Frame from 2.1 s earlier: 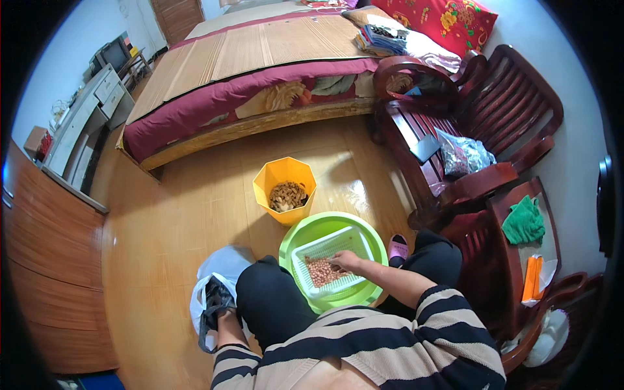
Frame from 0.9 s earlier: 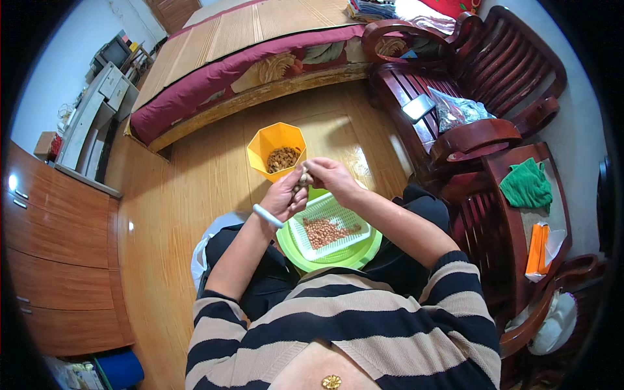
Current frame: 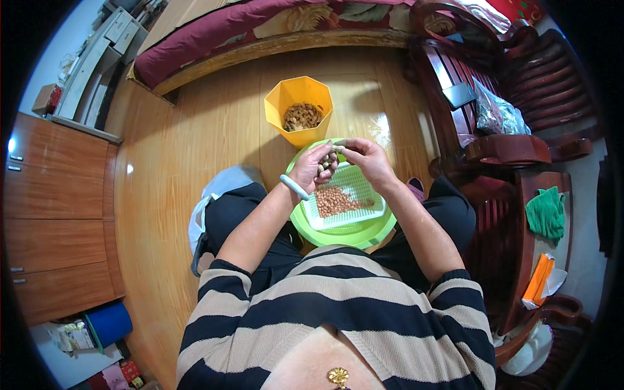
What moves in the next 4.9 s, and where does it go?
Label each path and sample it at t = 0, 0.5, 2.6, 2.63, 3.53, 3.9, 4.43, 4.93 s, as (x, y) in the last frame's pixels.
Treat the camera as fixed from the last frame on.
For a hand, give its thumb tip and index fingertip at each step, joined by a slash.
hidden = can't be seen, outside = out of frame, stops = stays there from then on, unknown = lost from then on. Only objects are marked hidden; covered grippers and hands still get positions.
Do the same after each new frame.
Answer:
handful of unshelled peanuts: (327, 164) (333, 175) (327, 167) (325, 167) (330, 171) (336, 170) (336, 169) hidden
peanut pod: (338, 148) (344, 154) (328, 153) (327, 153) (336, 156) (339, 159) (340, 159) (337, 168)
left hand: (327, 142)/(334, 154) (335, 155)/(342, 168) (325, 140)/(329, 159) (325, 141)/(329, 160) (336, 151)/(335, 166) (338, 154)/(337, 166) (334, 154)/(337, 166) (334, 161)/(336, 170)
right hand: (343, 149)/(340, 144) (344, 156)/(345, 153) (328, 155)/(328, 152) (329, 156)/(329, 153) (339, 156)/(339, 159) (342, 156)/(340, 159) (343, 155)/(340, 157) (338, 168)/(343, 168)

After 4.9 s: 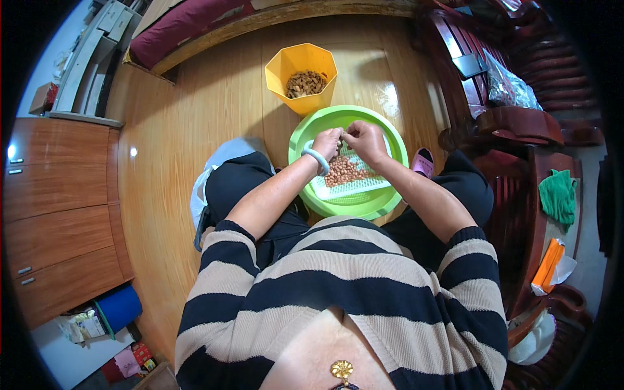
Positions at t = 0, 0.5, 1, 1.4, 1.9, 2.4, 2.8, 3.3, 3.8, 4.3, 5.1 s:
handful of unshelled peanuts: hidden hidden hidden hidden hidden (311, 104) (320, 103) (335, 133) (332, 135) (336, 140) (339, 149)
peanut pod: (342, 135) (341, 144) (340, 142) (339, 140) (338, 138) (304, 75) hidden hidden hidden hidden hidden
peanut pod: hidden hidden hidden hidden hidden hidden (318, 93) (342, 117) (338, 116) (343, 120) (341, 132)
left hand: (339, 127)/(341, 137) (338, 142)/(341, 151) (337, 141)/(341, 151) (334, 142)/(335, 150) (335, 134)/(335, 146) (299, 79)/(310, 93) (314, 88)/(319, 96) (337, 115)/(339, 129) (334, 112)/(338, 127) (343, 114)/(344, 133) (340, 123)/(342, 142)
right hand: (343, 134)/(349, 134) (343, 146)/(349, 146) (340, 146)/(347, 146) (340, 147)/(346, 146) (340, 141)/(346, 140) (302, 71)/(314, 69) (319, 91)/(326, 88) (344, 120)/(343, 117) (339, 120)/(340, 117) (343, 124)/(349, 122) (341, 131)/(346, 135)

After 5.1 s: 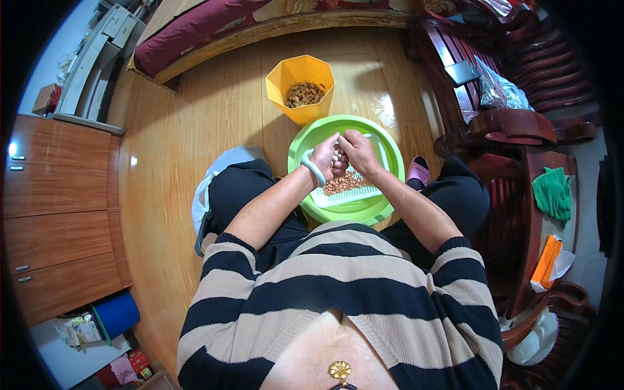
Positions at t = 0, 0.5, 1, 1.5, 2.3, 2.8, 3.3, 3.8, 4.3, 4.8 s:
handful of unshelled peanuts: (337, 156) (338, 154) (337, 158) (329, 140) (337, 146) (339, 141) (338, 143) (341, 148) (334, 147) (339, 151)
peanut pod: (338, 139) (341, 138) (347, 142) (321, 94) hidden hidden hidden hidden hidden hidden
left hand: (338, 132)/(340, 150) (339, 135)/(340, 151) (342, 137)/(338, 153) (325, 120)/(334, 133) (335, 120)/(346, 136) (336, 115)/(343, 130) (338, 115)/(344, 135) (341, 124)/(344, 139) (334, 131)/(337, 141) (330, 118)/(344, 142)
right hand: (338, 139)/(344, 143) (345, 136)/(343, 144) (347, 145)/(355, 147) (318, 92)/(327, 98) (343, 132)/(346, 130) (341, 124)/(344, 124) (343, 124)/(348, 124) (345, 125)/(345, 131) (351, 125)/(349, 131) (340, 137)/(342, 134)

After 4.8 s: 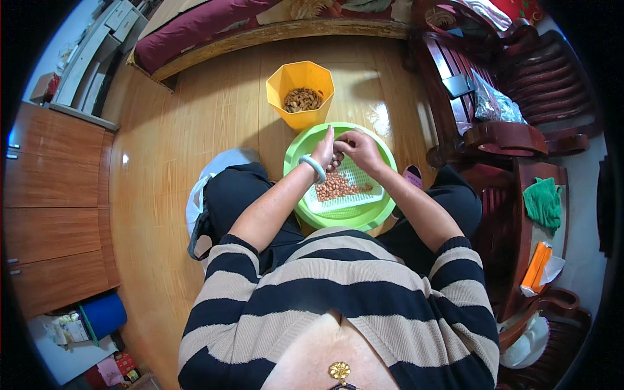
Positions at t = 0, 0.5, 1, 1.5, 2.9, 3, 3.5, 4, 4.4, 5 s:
handful of unshelled peanuts: (335, 158) (324, 139) (333, 140) (332, 147) (335, 151) (334, 152) (332, 150) (330, 149) (329, 144) (334, 147)
peanut pod: (336, 143) (307, 87) hidden hidden hidden hidden hidden hidden hidden hidden
peanut pod: hidden hidden (336, 127) (337, 127) (343, 135) (343, 135) (350, 148) (334, 129) (313, 89) hidden
left hand: (328, 126)/(340, 149) (322, 123)/(333, 127) (329, 119)/(339, 124) (332, 120)/(338, 134) (340, 128)/(339, 144) (340, 129)/(338, 145) (337, 147)/(326, 160) (325, 126)/(334, 143) (312, 118)/(334, 131) (331, 127)/(340, 139)
right hand: (337, 144)/(339, 141) (308, 87)/(315, 85) (336, 127)/(337, 126) (338, 133)/(341, 128) (347, 132)/(341, 136) (349, 132)/(342, 136) (349, 149)/(353, 149) (332, 130)/(334, 132) (313, 89)/(316, 88) (343, 131)/(344, 132)

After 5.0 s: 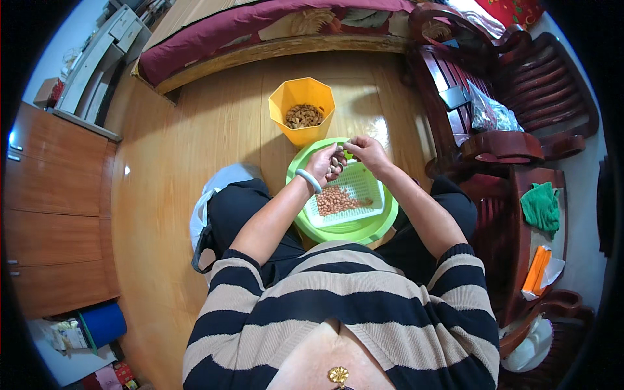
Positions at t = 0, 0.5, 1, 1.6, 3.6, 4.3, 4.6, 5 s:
handful of unshelled peanuts: (335, 162) (335, 164) (336, 169) (341, 170) hidden hidden (313, 128) (331, 146)
peanut pod: (345, 145) (340, 145) (340, 145) (348, 154) (352, 142) (335, 131) (309, 96) hidden
left hand: (332, 142)/(341, 154) (336, 138)/(339, 153) (338, 139)/(341, 162) (345, 154)/(348, 164) (342, 149)/(344, 156) (326, 123)/(331, 135) (291, 112)/(318, 114) (310, 118)/(343, 125)
right hand: (344, 146)/(345, 147) (342, 151)/(344, 149) (341, 149)/(345, 152) (348, 148)/(346, 156) (354, 146)/(352, 150) (334, 131)/(336, 133) (311, 91)/(317, 88) (332, 142)/(332, 138)

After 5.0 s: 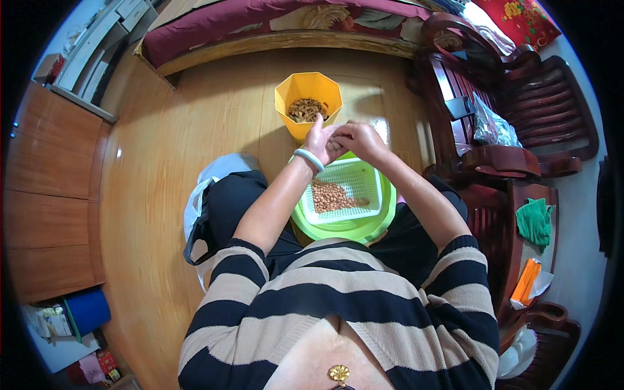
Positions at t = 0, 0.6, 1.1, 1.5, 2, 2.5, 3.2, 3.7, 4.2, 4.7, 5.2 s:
handful of unshelled peanuts: (335, 144) (340, 153) (339, 162) (345, 167) (337, 160) (329, 153) hidden hidden hidden hidden hidden
peanut pod: hidden (349, 133) (349, 137) (353, 147) (350, 161) (336, 137) hidden hidden hidden hidden hidden
peanut pod: hidden hidden hidden hidden hidden hidden hidden (350, 140) (350, 140) (355, 147) (346, 152)
left hand: (317, 113)/(350, 124) (344, 132)/(348, 140) (346, 133)/(349, 152) (349, 143)/(352, 159) (343, 160)/(333, 171) (334, 129)/(337, 147) (328, 119)/(350, 132) (347, 135)/(350, 146) (350, 137)/(352, 156) (352, 149)/(347, 160) (347, 144)/(340, 158)
right hand: (338, 140)/(337, 136) (349, 135)/(348, 134) (350, 142)/(353, 144) (356, 144)/(351, 150) (353, 161)/(357, 160) (336, 137)/(340, 137) (346, 144)/(346, 140) (350, 142)/(352, 139) (351, 144)/(354, 148) (358, 142)/(351, 147) (349, 151)/(348, 153)

